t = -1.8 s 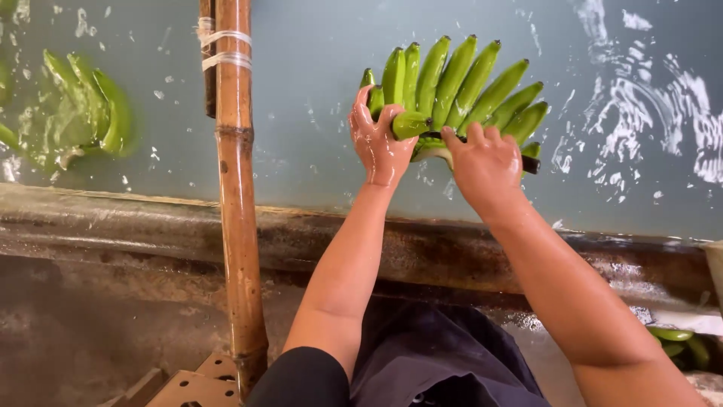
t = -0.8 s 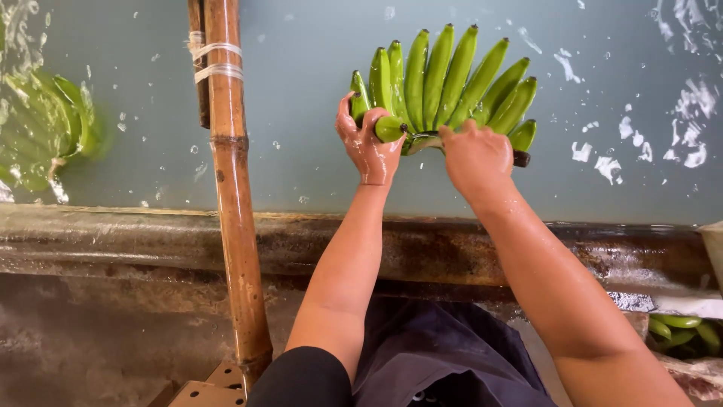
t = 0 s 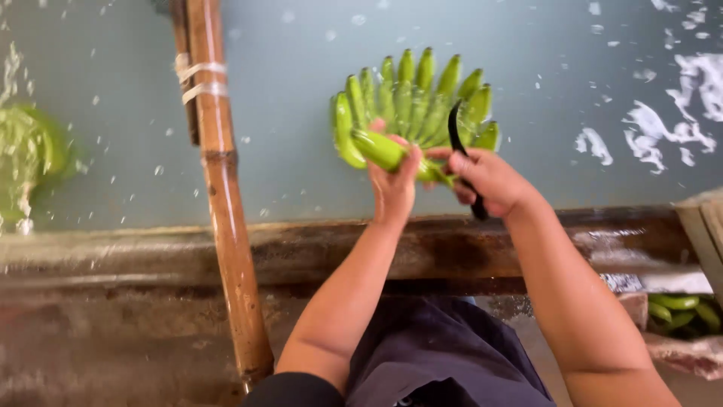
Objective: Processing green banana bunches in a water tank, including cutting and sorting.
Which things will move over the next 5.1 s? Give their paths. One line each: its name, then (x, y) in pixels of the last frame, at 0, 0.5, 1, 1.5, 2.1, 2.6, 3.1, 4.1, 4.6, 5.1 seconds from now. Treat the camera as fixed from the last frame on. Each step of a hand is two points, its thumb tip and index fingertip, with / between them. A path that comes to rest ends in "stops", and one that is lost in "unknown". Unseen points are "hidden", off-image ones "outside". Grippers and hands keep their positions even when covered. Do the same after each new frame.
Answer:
green banana bunch: (416, 113) (407, 124) (383, 126) (393, 141) (428, 138) (430, 131) (428, 128) (434, 142) (455, 139) (489, 142)
curved black knife: (464, 162) (691, 400) (697, 364) (500, 306) hidden hidden hidden hidden hidden hidden
single green banana: (395, 156) (652, 343) hidden hidden hidden hidden hidden hidden hidden hidden
left hand: (405, 148)/(373, 125) (406, 168)/(424, 129) (368, 123)/(357, 114) (322, 130)/(360, 118) (403, 125)/(398, 128) (451, 177)/(440, 156) (512, 177)/(505, 154) (410, 126)/(408, 115) (423, 134)/(422, 137) (438, 148)/(439, 151)
right hand: (451, 158)/(437, 152) (672, 367)/(661, 367) (677, 352)/(692, 351) (515, 322)/(497, 303) outside outside outside (446, 158)/(460, 127) (432, 157)/(452, 125) (446, 153)/(441, 139)

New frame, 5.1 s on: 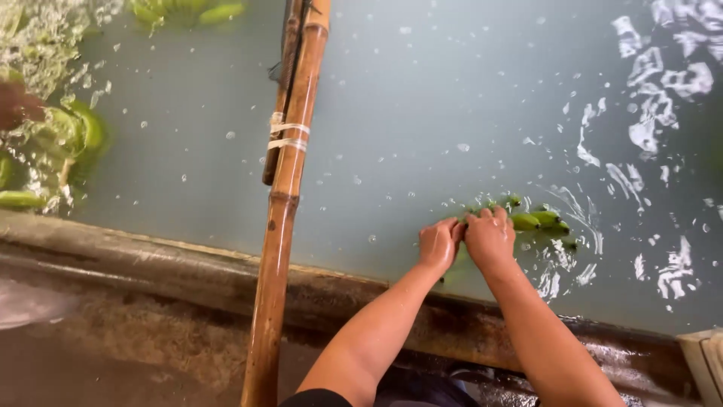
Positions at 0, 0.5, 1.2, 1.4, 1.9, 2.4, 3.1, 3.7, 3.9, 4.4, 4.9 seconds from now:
green banana bunch: (508, 230) (511, 233) (487, 243) (487, 243) (449, 236) (337, 204) (111, 154) stops
large splayed green banana bunch: hidden hidden hidden hidden hidden hidden (668, 197) (668, 197) (652, 207) (600, 207) (552, 214)
left hand: (462, 224)/(462, 227) (461, 224)/(459, 226) (452, 213)/(453, 208) (396, 233)/(396, 232) (350, 308)/(344, 311) (352, 306)/(347, 310) (336, 287)/(334, 287) (325, 290)/(329, 284) (328, 291)/(332, 285) (330, 289)/(334, 284) (459, 252)/(466, 235)
right hand: (468, 230)/(466, 217) (474, 248)/(478, 237) (490, 225)/(506, 202) (534, 237)/(582, 213) (488, 268)/(499, 239) (387, 234)/(397, 207) (575, 237)/(590, 234) (567, 176)/(604, 159) (598, 216)/(622, 204) (540, 236)/(536, 220) (567, 308)/(573, 299)

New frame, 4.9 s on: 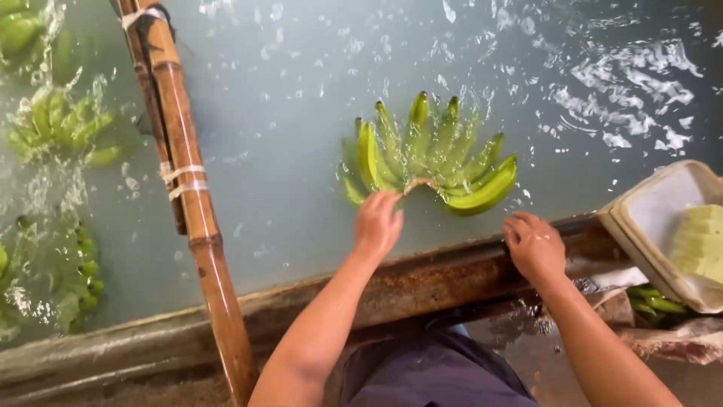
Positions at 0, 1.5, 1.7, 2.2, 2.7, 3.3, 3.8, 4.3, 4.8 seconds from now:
large splayed green banana bunch: (427, 156) (371, 153) (367, 157) (397, 131) (383, 163) (365, 171) (361, 172) (350, 170) (359, 169)
left hand: (397, 213)/(397, 195) (328, 158)/(340, 153) (329, 153)/(340, 148) (401, 156)/(383, 143) (397, 193)/(381, 195) (373, 190)/(368, 196) (373, 188)/(372, 198) (390, 208)/(372, 210) (398, 204)/(391, 201)
right hand: (506, 226)/(508, 216) (521, 229)/(522, 228) (520, 229)/(523, 230) (520, 230)/(523, 230) (515, 231)/(517, 228) (413, 166)/(428, 143) (443, 119)/(441, 118) (461, 191)/(465, 192) (441, 200)/(444, 182)

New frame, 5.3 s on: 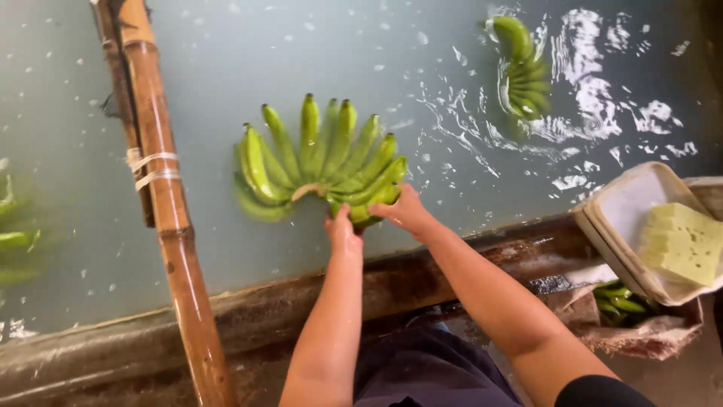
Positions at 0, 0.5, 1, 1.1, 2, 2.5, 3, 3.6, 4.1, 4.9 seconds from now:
large splayed green banana bunch: (322, 161) (228, 183) (56, 204) (56, 204) (56, 204) (56, 204) (56, 204) (56, 204) (56, 204) hidden
small green banana bunch: (522, 74) (522, 74) (522, 74) (522, 74) (476, 63) (457, 71) (391, 116) (351, 160) (211, 195) (81, 204)
left hand: (347, 202)/(333, 197) (217, 220)/(201, 222) (410, 86)/(395, 86) (437, 86)/(417, 88) (369, 104)/(391, 103) (419, 116)/(410, 125) (387, 157)/(370, 160) (341, 173)/(338, 177) (231, 207)/(218, 224) (279, 245)/(275, 238)
right hand: (373, 207)/(385, 187) (498, 205)/(504, 195) (502, 198)/(506, 200) (503, 199)/(506, 200) (508, 198)/(511, 200) (512, 206)/(514, 208) (522, 209)/(526, 209) (531, 210)/(535, 209) (521, 198)/(525, 196) (426, 199)/(427, 187)

